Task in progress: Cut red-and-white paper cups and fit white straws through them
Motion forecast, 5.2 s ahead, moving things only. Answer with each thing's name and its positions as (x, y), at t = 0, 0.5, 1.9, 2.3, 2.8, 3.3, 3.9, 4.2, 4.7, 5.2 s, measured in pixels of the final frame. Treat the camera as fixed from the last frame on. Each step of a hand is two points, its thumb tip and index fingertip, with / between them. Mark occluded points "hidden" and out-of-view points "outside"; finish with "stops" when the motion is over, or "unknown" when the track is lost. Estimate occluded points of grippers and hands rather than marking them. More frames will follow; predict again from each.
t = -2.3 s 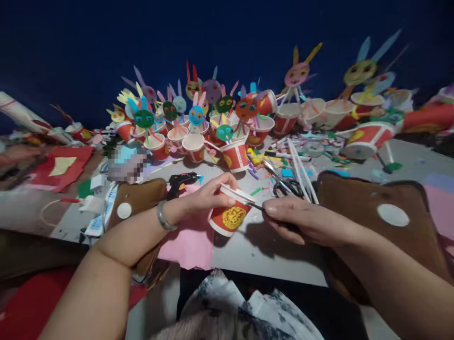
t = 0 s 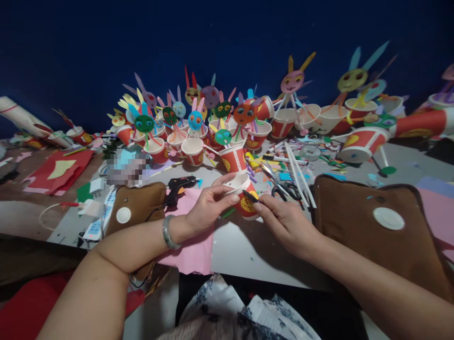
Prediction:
red-and-white paper cup: (243, 195) (244, 196) (243, 197) (246, 204) (242, 203) (242, 205) (245, 207) (245, 206) (244, 200) (244, 196)
small black thread snips: (253, 197) (264, 194) (304, 208) (287, 219) (261, 197) (260, 197) (259, 198) (259, 197) (265, 200) (257, 199)
left hand: (242, 196)/(244, 197) (241, 196)/(247, 194) (240, 192)/(246, 189) (242, 193)/(246, 185) (240, 191)/(244, 186) (240, 193)/(243, 196) (245, 192)/(248, 185) (244, 192)/(247, 184) (240, 191)/(238, 186) (240, 194)/(236, 194)
right hand: (254, 204)/(262, 218) (257, 201)/(267, 213) (278, 213)/(284, 229) (261, 223)/(266, 228) (259, 202)/(264, 205) (259, 203)/(268, 210) (257, 202)/(263, 210) (256, 201)/(263, 211) (257, 204)/(263, 210) (254, 204)/(258, 210)

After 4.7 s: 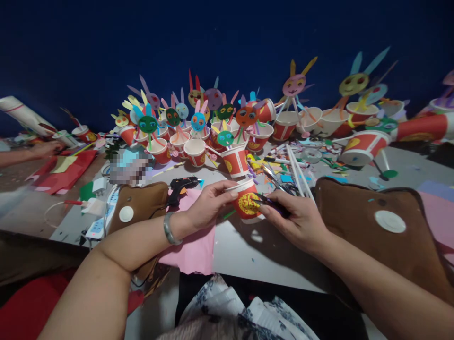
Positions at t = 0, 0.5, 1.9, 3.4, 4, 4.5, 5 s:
red-and-white paper cup: (246, 201) (246, 197) (243, 214) (252, 208) (250, 209) (250, 207) (250, 205)
small black thread snips: (267, 201) (258, 200) (270, 201) (278, 191) (259, 201) stops
left hand: (242, 192)/(240, 187) (242, 195)/(238, 195) (239, 207)/(237, 206) (239, 199)/(240, 203) (246, 197)/(240, 202) stops
right hand: (259, 205)/(265, 211) (256, 205)/(260, 211) (244, 212)/(263, 203) (248, 205)/(266, 195) (256, 205)/(261, 207) (256, 206)/(255, 205) (257, 206)/(255, 207)

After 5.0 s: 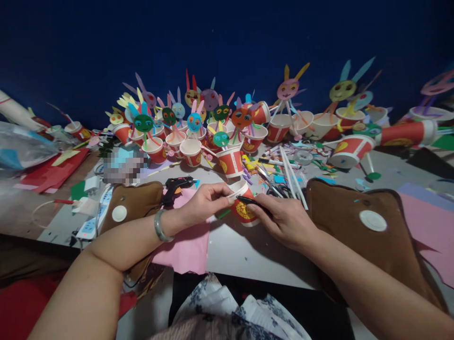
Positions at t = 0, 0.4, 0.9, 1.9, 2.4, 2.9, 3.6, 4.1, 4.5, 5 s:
red-and-white paper cup: (243, 204) (237, 191) (249, 209) (245, 202) (250, 205) (258, 196) (251, 188) (236, 197) (242, 214) (240, 213)
small black thread snips: (250, 201) (273, 186) (272, 193) (269, 194) (271, 193) (273, 200) (276, 211) (286, 198) (301, 225) (294, 219)
left hand: (240, 198)/(234, 204) (235, 211)/(242, 208) (243, 229)/(247, 223) (243, 211)/(230, 187) (235, 191)/(228, 185) (238, 196)/(243, 190) (233, 188)/(231, 189) (237, 203)/(239, 194) (234, 226)/(242, 214) (232, 216)/(245, 206)
right hand: (251, 205)/(249, 206) (270, 189)/(271, 201) (254, 200)/(263, 203) (241, 215)/(250, 189) (255, 203)/(248, 194) (262, 177)/(247, 201) (265, 190)/(259, 196) (251, 216)/(279, 206) (250, 241)/(285, 229) (248, 238)/(282, 224)

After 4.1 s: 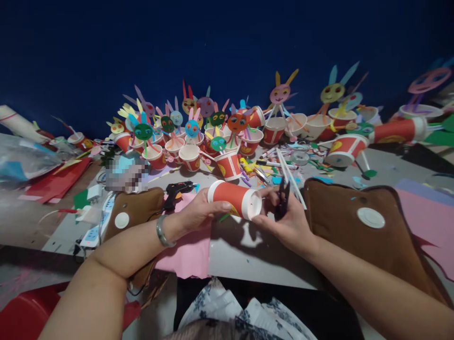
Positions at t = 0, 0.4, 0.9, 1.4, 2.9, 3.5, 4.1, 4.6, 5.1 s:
red-and-white paper cup: (234, 199) (240, 216) (238, 215) (239, 215) (241, 202) (231, 204) (230, 202) (229, 200) (235, 214)
small black thread snips: (282, 198) (297, 225) (290, 218) (290, 219) (287, 206) (272, 210) (252, 210) (251, 217) (258, 222)
left hand: (235, 205)/(237, 197) (232, 228)/(241, 216) (230, 218)/(243, 208) (231, 220)/(242, 210) (234, 195)/(238, 193) (234, 221)/(245, 189) (229, 212)/(238, 194) (230, 208)/(242, 204) (237, 224)/(245, 206)
right hand: (250, 218)/(276, 207) (249, 242)/(281, 228) (248, 239)/(279, 224) (248, 240)/(280, 225) (247, 218)/(272, 210) (261, 221)/(259, 214) (248, 213)/(257, 208) (245, 221)/(256, 217) (250, 228)/(263, 235)

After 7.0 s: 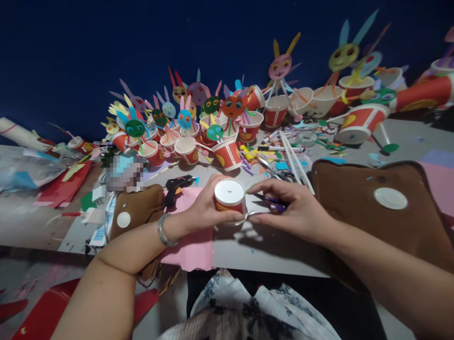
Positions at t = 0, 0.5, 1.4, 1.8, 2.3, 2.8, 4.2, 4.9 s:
red-and-white paper cup: (229, 198) (237, 193) (226, 200) (227, 197) stops
small black thread snips: (275, 204) (277, 192) (252, 204) (251, 203) (249, 201) (254, 199) stops
left hand: (244, 219)/(236, 183) (237, 212)/(238, 169) (240, 211)/(230, 182) (239, 209)/(230, 181) (240, 210)/(231, 179) (237, 210)/(233, 178) (245, 216)/(236, 183) (243, 218)/(236, 180)
right hand: (248, 214)/(250, 196) (257, 194)/(253, 187) (249, 209)/(252, 204) (248, 210)/(251, 206) (246, 206)/(250, 207) (249, 204)/(253, 203) (252, 209)/(259, 213) (258, 208)/(263, 210)

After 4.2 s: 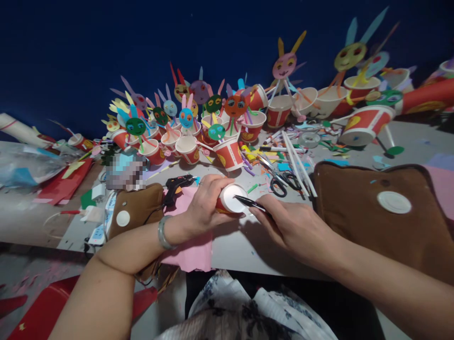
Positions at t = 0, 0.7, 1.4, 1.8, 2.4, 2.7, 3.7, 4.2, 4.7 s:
red-and-white paper cup: (231, 199) (230, 199) (231, 198) (230, 198) (232, 207) (232, 210) (233, 212) (232, 214) (230, 200)
small black thread snips: (253, 204) (255, 202) (258, 203) (258, 201) (258, 208) (257, 212) (261, 215) (257, 216) (269, 200)
left hand: (246, 217)/(237, 184) (244, 219)/(237, 181) (240, 212)/(239, 184) (240, 215)/(237, 180) (237, 234)/(242, 183) (237, 240)/(242, 185) (239, 243)/(245, 186) (238, 247)/(252, 203) (241, 228)/(239, 184)
right hand: (253, 211)/(260, 215) (259, 209)/(264, 212) (258, 207)/(265, 207) (257, 207)/(264, 205) (264, 212)/(266, 215) (264, 216)/(269, 219) (269, 221)/(276, 228) (273, 221)/(281, 233) (268, 209)/(272, 206)

